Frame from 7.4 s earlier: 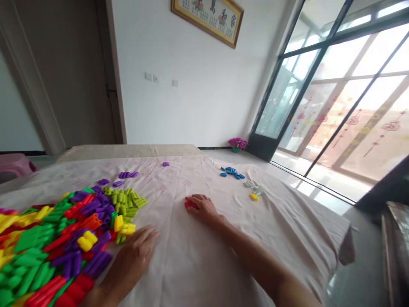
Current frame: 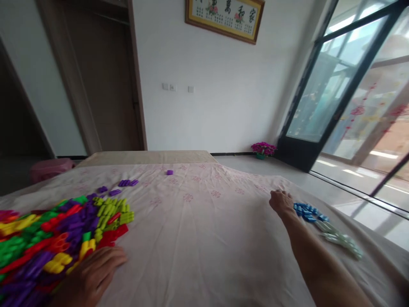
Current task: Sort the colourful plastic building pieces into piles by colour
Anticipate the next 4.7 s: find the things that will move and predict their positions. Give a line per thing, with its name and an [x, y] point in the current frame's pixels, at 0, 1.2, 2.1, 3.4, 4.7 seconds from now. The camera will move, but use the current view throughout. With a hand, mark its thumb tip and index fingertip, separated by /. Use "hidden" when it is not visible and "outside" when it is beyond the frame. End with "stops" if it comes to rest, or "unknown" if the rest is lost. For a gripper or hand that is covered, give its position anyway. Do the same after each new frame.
heap of colourful plastic building pieces: [54, 239] outside outside outside outside
purple plastic piece: [169, 172] [117, 178] hidden hidden hidden
left hand: [108, 266]/[126, 261] [100, 267]/[99, 272] outside/[11, 294] outside outside
right hand: [273, 199]/[269, 197] [140, 179]/[141, 176] [45, 199]/[45, 207] outside outside

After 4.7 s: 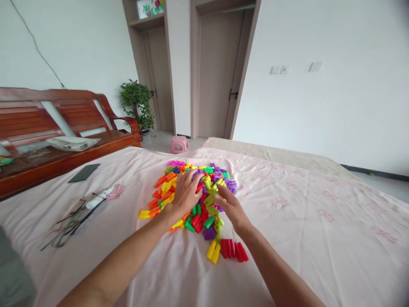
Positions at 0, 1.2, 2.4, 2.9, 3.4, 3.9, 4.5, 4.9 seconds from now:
lime green plastic piece: hidden hidden hidden hidden hidden [244, 203] [253, 206] [259, 206]
left hand: [201, 189]/[205, 177] [171, 180]/[170, 176] [202, 221]/[216, 211] [247, 269]/[251, 248] [253, 227]/[265, 235] [240, 216]/[247, 222] [243, 199]/[242, 201] [242, 200]/[241, 199]
right hand: [216, 197]/[215, 186] [233, 193]/[235, 187] [240, 197]/[231, 191] [244, 217]/[238, 203] [247, 215]/[239, 206] [245, 209]/[242, 202] [254, 206]/[249, 201] [260, 203]/[256, 201]

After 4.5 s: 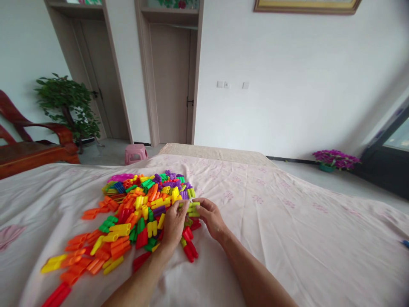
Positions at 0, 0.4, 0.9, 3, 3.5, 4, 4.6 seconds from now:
lime green plastic piece: [194, 208] [201, 206] [212, 203] [255, 193] stops
lime green plastic piece: hidden hidden hidden [241, 187] [268, 196] [262, 194] [261, 193]
left hand: [188, 203]/[189, 204] [187, 204]/[188, 203] [208, 230]/[216, 228] unknown
right hand: [197, 207]/[195, 203] [204, 203]/[203, 201] [213, 209]/[211, 200] [238, 191]/[239, 186] [271, 200]/[272, 194] [262, 198]/[265, 193] [202, 195]/[199, 186]

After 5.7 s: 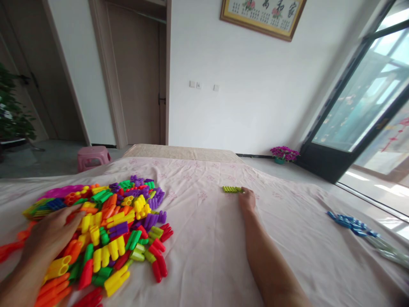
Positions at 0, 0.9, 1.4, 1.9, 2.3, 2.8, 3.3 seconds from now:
lime green plastic piece: [155, 232] [154, 234] [231, 184] [242, 188] stops
purple plastic piece: [151, 221] [151, 221] [151, 221] [151, 221] [151, 221] [172, 212] [228, 201]
right hand: [243, 194]/[242, 188] [159, 231]/[161, 229] [234, 183]/[236, 183] [247, 189]/[247, 187] [186, 203]/[183, 197] [173, 214]/[172, 206] [230, 197]/[230, 198]

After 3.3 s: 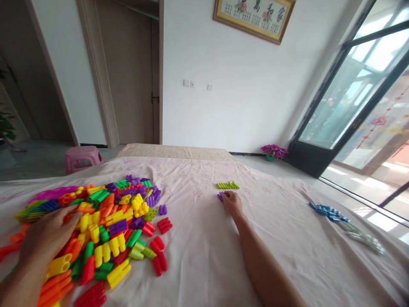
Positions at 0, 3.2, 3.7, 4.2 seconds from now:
small purple plastic piece: [162, 210] [162, 210] [202, 197] [235, 195]
right hand: [223, 193]/[223, 194] [165, 217]/[163, 207] [204, 201]/[197, 195] [237, 199]/[233, 191]

